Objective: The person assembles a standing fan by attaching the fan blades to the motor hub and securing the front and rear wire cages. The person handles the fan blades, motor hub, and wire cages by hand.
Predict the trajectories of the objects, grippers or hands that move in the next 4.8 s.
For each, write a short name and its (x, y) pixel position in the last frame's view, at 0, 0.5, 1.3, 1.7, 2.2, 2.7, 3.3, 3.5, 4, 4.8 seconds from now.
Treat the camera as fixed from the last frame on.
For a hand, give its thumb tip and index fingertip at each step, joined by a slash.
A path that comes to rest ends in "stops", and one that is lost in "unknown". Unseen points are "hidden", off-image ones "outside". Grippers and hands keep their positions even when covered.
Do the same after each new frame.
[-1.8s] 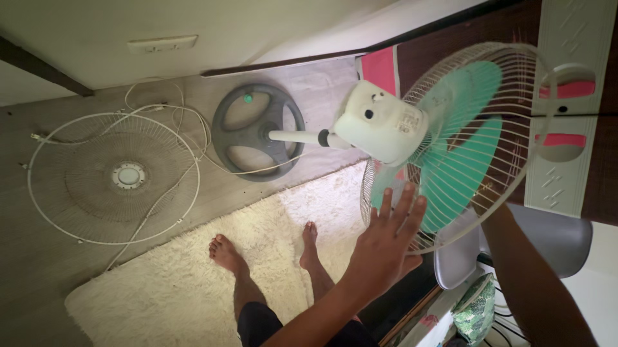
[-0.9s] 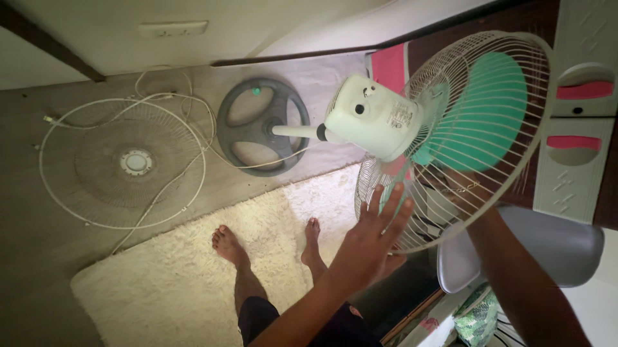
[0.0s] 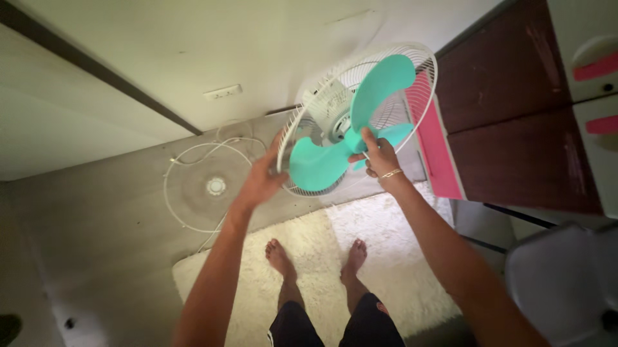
teal three-blade fan propeller: (353, 141) (337, 133) (330, 132) (330, 127) (330, 126) (330, 125) (333, 127) stops
white blade locking cap: hidden (330, 154) (354, 153) (339, 137) (333, 135) (333, 133) (329, 135) (329, 133) (329, 133) (334, 139)
standing fan body with rear wire cage: (348, 121) (345, 116) (333, 112) stops
left hand: (286, 177)/(284, 132) (270, 147)/(269, 111) (274, 159)/(269, 161) (271, 146)/(258, 140) (266, 144)/(256, 134) (267, 147)/(256, 138) (268, 148)/(257, 141) stops
right hand: (364, 128)/(357, 144) (354, 123)/(336, 142) (346, 160)/(353, 145) (333, 146)/(341, 133) (328, 142)/(336, 133) (324, 135)/(337, 132) (324, 137)/(337, 132) (329, 131)/(332, 142) (339, 127)/(333, 141) (324, 141)/(347, 130)

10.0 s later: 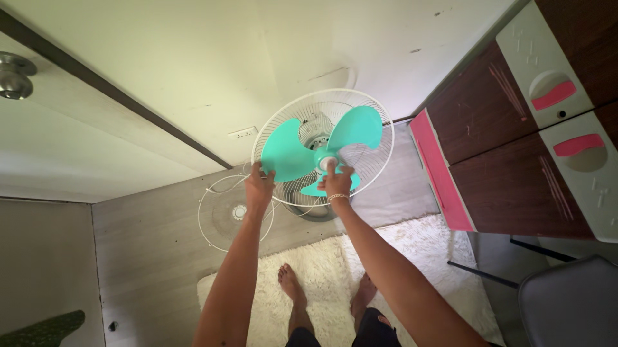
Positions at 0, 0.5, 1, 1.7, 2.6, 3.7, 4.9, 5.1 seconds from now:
left hand: (273, 172)/(264, 164) (274, 171)/(264, 163) (272, 170)/(263, 163) (275, 168)/(266, 158) (275, 166)/(267, 157) (253, 167)/(237, 159) (247, 157)/(252, 156) (247, 158)/(254, 157)
right hand: (328, 165)/(337, 168) (322, 162)/(332, 154) (323, 162)/(329, 156) (327, 165)/(335, 167) (328, 169)/(331, 160) (371, 145)/(375, 123) (391, 125)/(391, 122) (376, 126)/(396, 115)

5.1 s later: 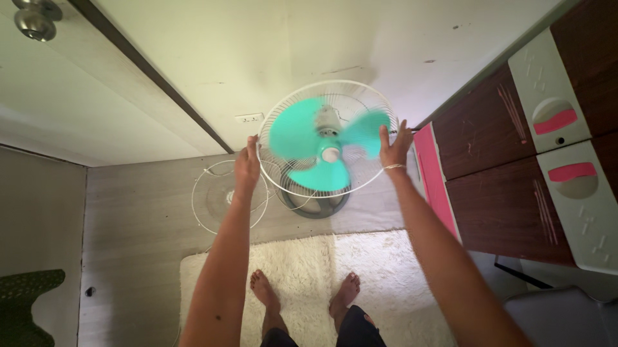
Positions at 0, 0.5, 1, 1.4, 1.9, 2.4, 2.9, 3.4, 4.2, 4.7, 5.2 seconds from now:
front wire cage with logo disc: (231, 197) (231, 197) (231, 197) (231, 197) (231, 197) (222, 210) (221, 219) (328, 150) (381, 176) (369, 169) (336, 157)
left hand: (249, 138)/(257, 140) (251, 141)/(262, 142) (230, 259)/(225, 255) outside (243, 327)/(246, 331) (236, 327)/(239, 330) (171, 316)/(171, 310) (196, 164)/(213, 186) (246, 141)/(260, 133) (268, 169)/(274, 162) (260, 163)/(268, 172)
right hand: (382, 127)/(403, 119) (389, 125)/(387, 127) (369, 204)/(366, 209) (293, 273)/(299, 270) (255, 242)/(252, 236) (244, 247)/(243, 244) (269, 182)/(266, 181) (434, 134)/(424, 146) (531, 93)/(523, 109) (462, 131)/(444, 137) (397, 123)/(401, 125)

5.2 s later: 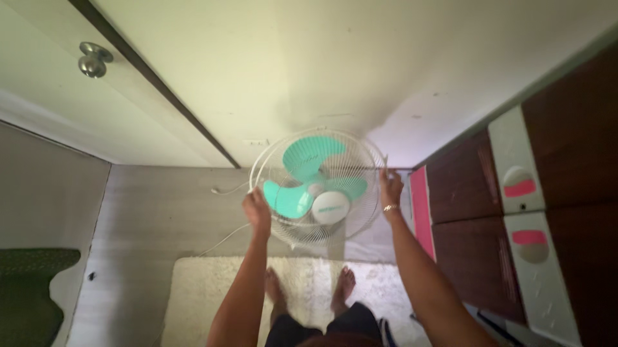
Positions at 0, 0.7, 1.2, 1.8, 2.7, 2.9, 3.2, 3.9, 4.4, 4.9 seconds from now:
left hand: (255, 190)/(262, 198) (253, 182)/(253, 187) (249, 183)/(249, 187) (251, 183)/(249, 188) (252, 183)/(241, 183) (252, 180)/(244, 177) (252, 179)/(245, 176) (250, 179)/(247, 176) (247, 185)/(245, 176) (245, 182)/(244, 181)
right hand: (381, 173)/(387, 173) (378, 180)/(384, 173) (382, 179)/(388, 170) (376, 179)/(380, 173) (377, 174)/(382, 168) (376, 175)/(385, 168) (375, 176)/(384, 169) (374, 175)/(380, 169) (372, 172)/(377, 165) (394, 175)/(391, 170)

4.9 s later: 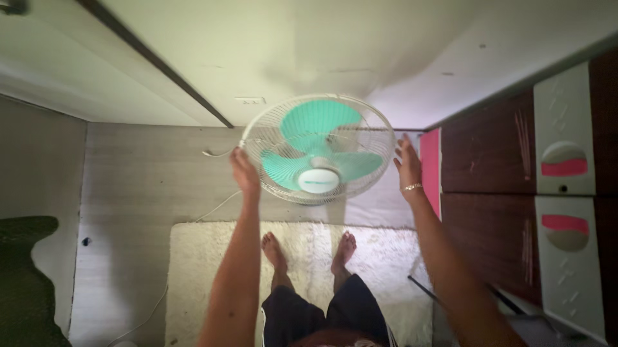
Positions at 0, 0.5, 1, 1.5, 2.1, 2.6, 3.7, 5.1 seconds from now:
front wire cage with logo disc: (319, 160) (307, 163) (320, 161) (306, 176) (297, 158) (302, 160) (299, 149) (299, 149)
standing fan body with rear wire cage: (318, 146) (319, 149) (328, 146) (308, 161) (297, 146) (303, 149) (301, 135) (301, 135)
left hand: (239, 153)/(238, 150) (347, 119)/(329, 78) (374, 132)/(361, 104) (311, 130)/(298, 106) (253, 192)/(261, 184) (262, 184)/(269, 178) (237, 110)/(216, 98) (250, 137)/(229, 118)
right hand: (410, 146)/(406, 139) (370, 193)/(355, 198) (361, 186)/(352, 186) (392, 149)/(390, 149) (291, 110)/(306, 91) (305, 108)/(319, 94) (378, 141)/(408, 129) (374, 160)/(393, 153)

